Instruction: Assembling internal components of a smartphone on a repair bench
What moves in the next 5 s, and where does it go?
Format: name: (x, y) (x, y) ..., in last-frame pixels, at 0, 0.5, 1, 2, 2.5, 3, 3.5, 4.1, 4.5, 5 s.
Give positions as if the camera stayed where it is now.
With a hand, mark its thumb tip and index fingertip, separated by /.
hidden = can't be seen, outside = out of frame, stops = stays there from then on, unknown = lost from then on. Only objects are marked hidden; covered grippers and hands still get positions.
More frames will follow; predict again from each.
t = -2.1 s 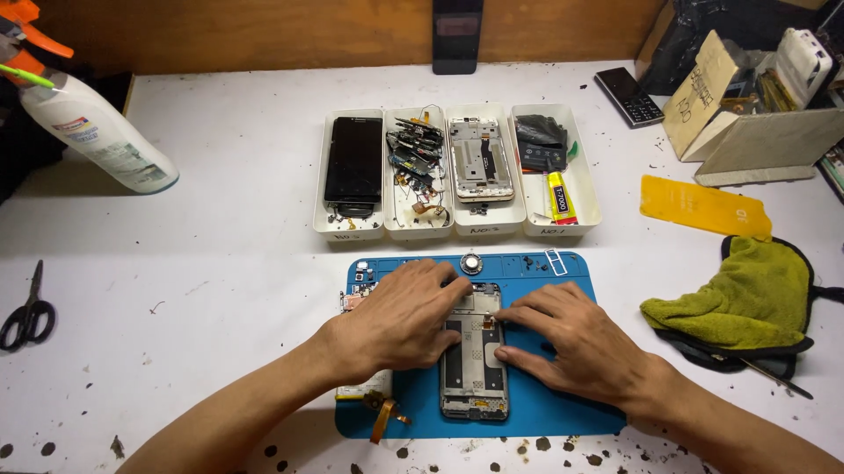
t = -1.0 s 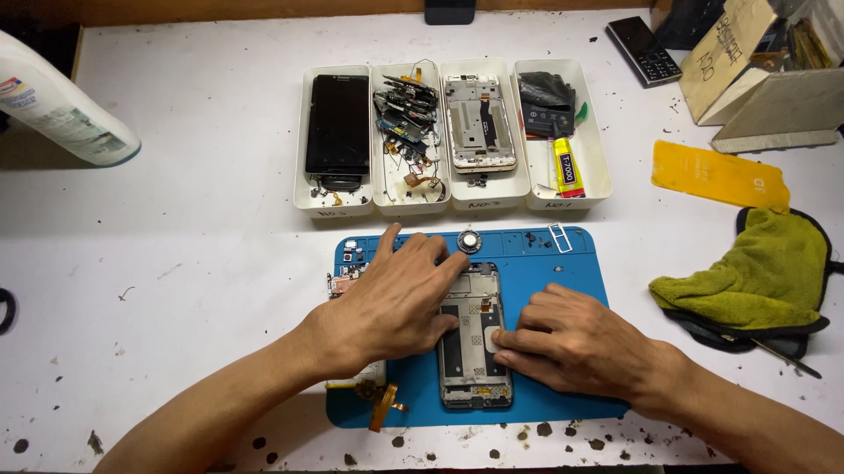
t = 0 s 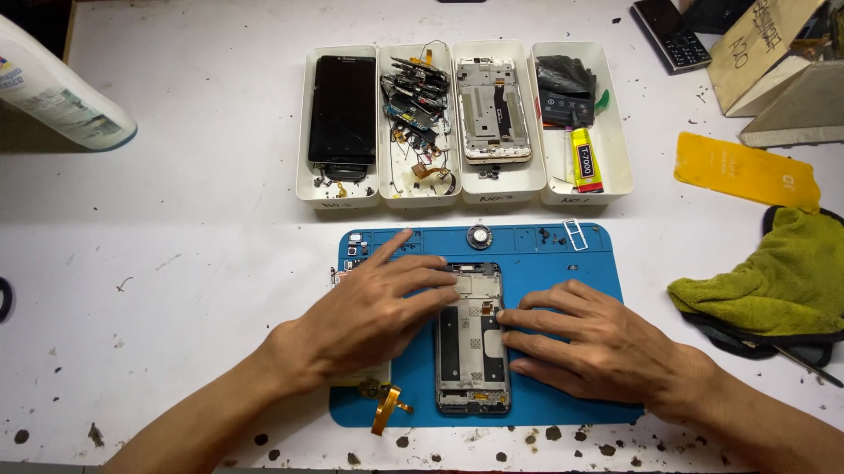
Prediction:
left hand: (431, 305)/(457, 295) (408, 314)/(428, 296) (404, 342)/(439, 318) (416, 336)/(439, 321) (417, 350)/(439, 326) (432, 357)/(439, 330) (446, 348)/(450, 332) (435, 346)/(450, 332) (436, 346)/(447, 330) (435, 332)/(452, 325)
right hand: (514, 366)/(502, 340) (518, 364)/(506, 340) (519, 366)/(505, 340) (515, 370)/(504, 341) (515, 377)/(504, 350) (515, 378)/(500, 344) (516, 374)/(509, 348) (519, 322)/(512, 311) (496, 279)/(496, 259) (502, 265)/(507, 269)

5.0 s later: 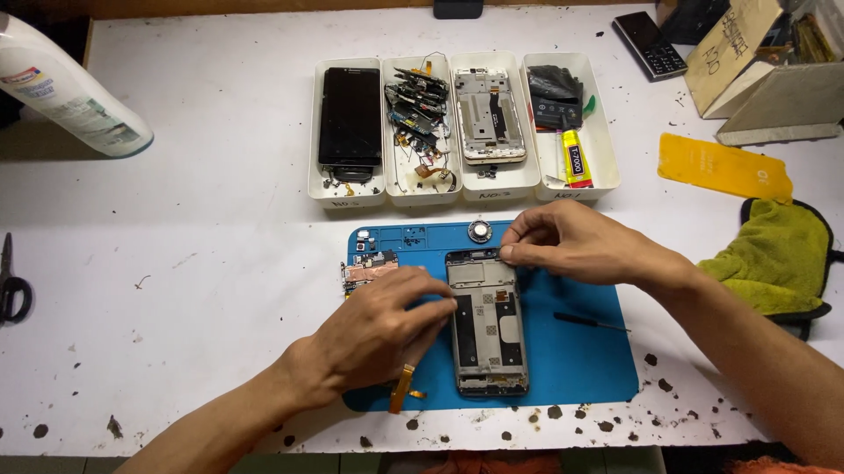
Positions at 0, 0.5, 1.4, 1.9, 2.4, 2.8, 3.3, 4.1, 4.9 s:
smartphone chassis with exposed metal midframe: (487, 323) (490, 324) (496, 316) (494, 310) (490, 295) (491, 295) (516, 263) (519, 259) (508, 268)
orange flex cable with speaker assembly: (402, 387) (402, 387) (402, 387) (402, 387) (402, 387) (402, 387) (440, 298) (386, 299) (355, 296)
left hand: (441, 317)/(457, 311) (463, 273)/(466, 250) (479, 309)/(478, 297) (471, 299)/(471, 295) (466, 280)/(465, 279) (468, 285)/(470, 274) (430, 268)/(454, 254) (384, 294)/(400, 254) (352, 290)/(367, 253)
right hand: (502, 253)/(507, 259) (511, 255)/(509, 255) (518, 265)/(506, 258) (517, 268)/(498, 258) (497, 299)/(479, 263) (499, 298)/(482, 263) (525, 267)/(513, 224) (532, 265)/(519, 219) (523, 274)/(505, 228)

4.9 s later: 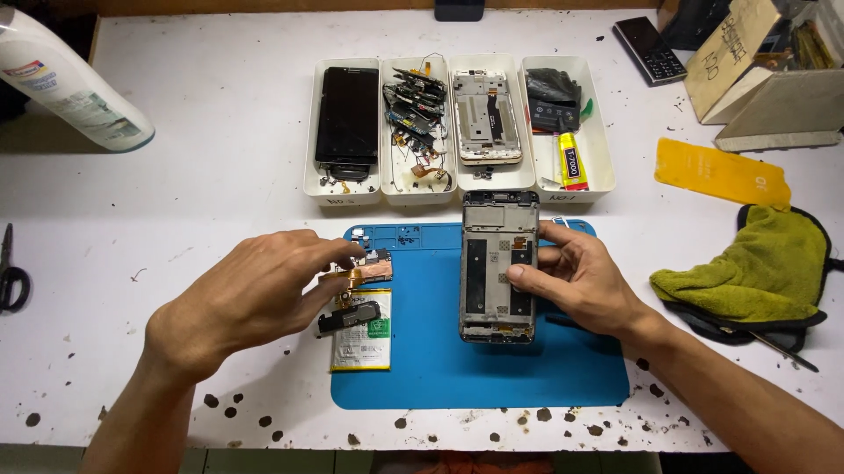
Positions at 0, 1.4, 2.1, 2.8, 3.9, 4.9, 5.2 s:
smartphone chassis with exposed metal midframe: (498, 267) (484, 288) (480, 296) (480, 329) (485, 355) (482, 333) (483, 331)
left hand: (342, 285)/(359, 250) (467, 283)/(472, 290) (455, 275)/(466, 267) (457, 285)/(456, 303) (470, 296)/(438, 322) (457, 309)/(460, 246) (454, 303)/(458, 249)
right hand: (513, 274)/(497, 227) (492, 282)/(477, 279) (501, 268)/(473, 277) (500, 281)/(506, 309) (494, 302)/(506, 321) (503, 272)/(492, 294) (511, 311)/(499, 248)

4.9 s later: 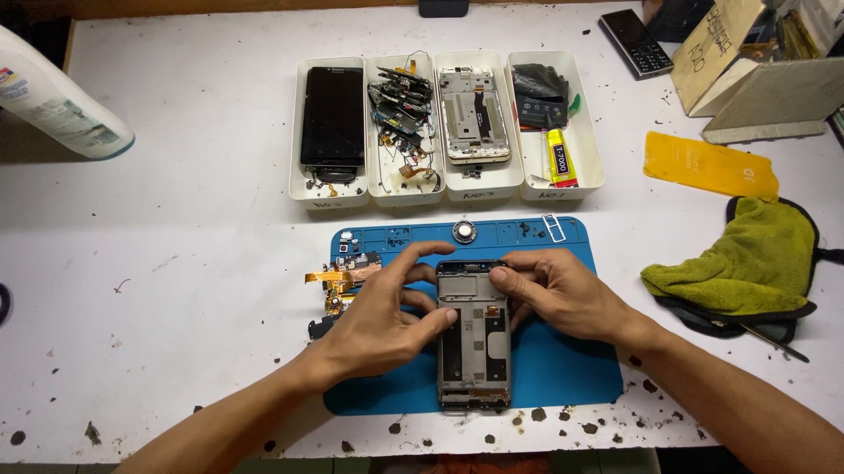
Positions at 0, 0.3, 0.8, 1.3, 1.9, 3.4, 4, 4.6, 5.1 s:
phone motherboard with copper shield: (359, 269) (359, 269) (359, 269) (359, 269) (359, 269) (352, 276) (393, 261) (459, 285) (461, 302)
left hand: (447, 312)/(450, 248) (445, 306)/(447, 251) (449, 308)/(447, 257) (443, 309)/(447, 262) (448, 315)/(448, 264) (274, 215)/(269, 208) (315, 242)/(331, 225) (435, 297)/(440, 275) (429, 310)/(434, 300)
right hand: (494, 273)/(483, 295) (503, 313)/(489, 249) (492, 298)/(485, 254) (488, 300)/(483, 259) (490, 302)/(483, 258) (368, 280)/(344, 239) (418, 266)/(408, 221) (479, 300)/(465, 292) (488, 309)/(481, 295)

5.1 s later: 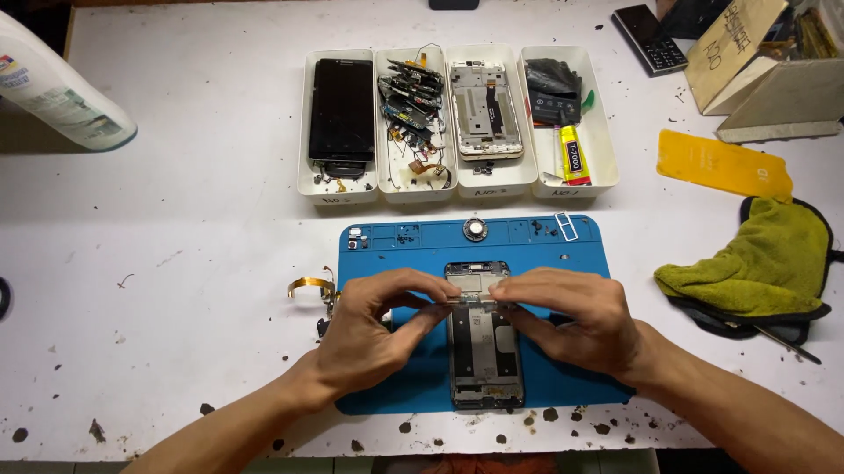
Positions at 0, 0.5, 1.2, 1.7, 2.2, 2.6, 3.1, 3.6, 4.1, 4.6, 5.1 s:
phone motherboard with copper shield: (473, 302) (470, 310) (470, 303) (473, 309) (476, 326) (484, 335) (479, 321) (479, 321) (476, 291) stops
left hand: (445, 311)/(450, 301) (437, 315)/(444, 317) (450, 313)/(449, 268) (458, 321)/(464, 295) (464, 330)/(472, 310) (469, 338)/(475, 315) (464, 329)/(466, 308) (464, 330)/(470, 309) (439, 290)/(449, 276) (420, 269)/(433, 288) (443, 302)/(450, 282)
right hand: (504, 310)/(498, 296) (505, 321)/(495, 306) (494, 322)/(496, 273) (490, 324)/(490, 294) (492, 314)/(488, 310) (496, 313)/(493, 325) (487, 329)/(484, 319) (490, 313)/(489, 330) (503, 296)/(491, 270) (509, 292)/(497, 264) (503, 297)/(491, 272)

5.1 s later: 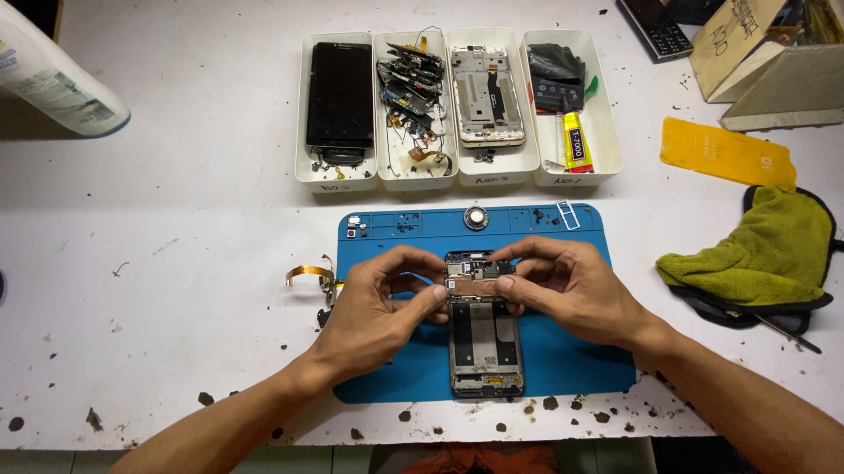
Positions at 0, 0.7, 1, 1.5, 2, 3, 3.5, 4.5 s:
phone motherboard with copper shield: (479, 280) (479, 281) (481, 280) (489, 284) (504, 285) (497, 297) (499, 299) (479, 279)
left hand: (443, 290)/(449, 269) (442, 290)/(450, 269) (441, 288)/(454, 269) (448, 302)/(464, 274) (449, 307)/(469, 266) (466, 302)/(472, 283) (463, 303)/(468, 282) (447, 288)/(458, 253)
right hand: (503, 285)/(491, 260) (504, 285)/(492, 259) (498, 330)/(488, 252) (495, 309)/(494, 243) (492, 311)/(514, 243) (485, 312)/(493, 295) (476, 318)/(481, 290) (507, 280)/(486, 258)

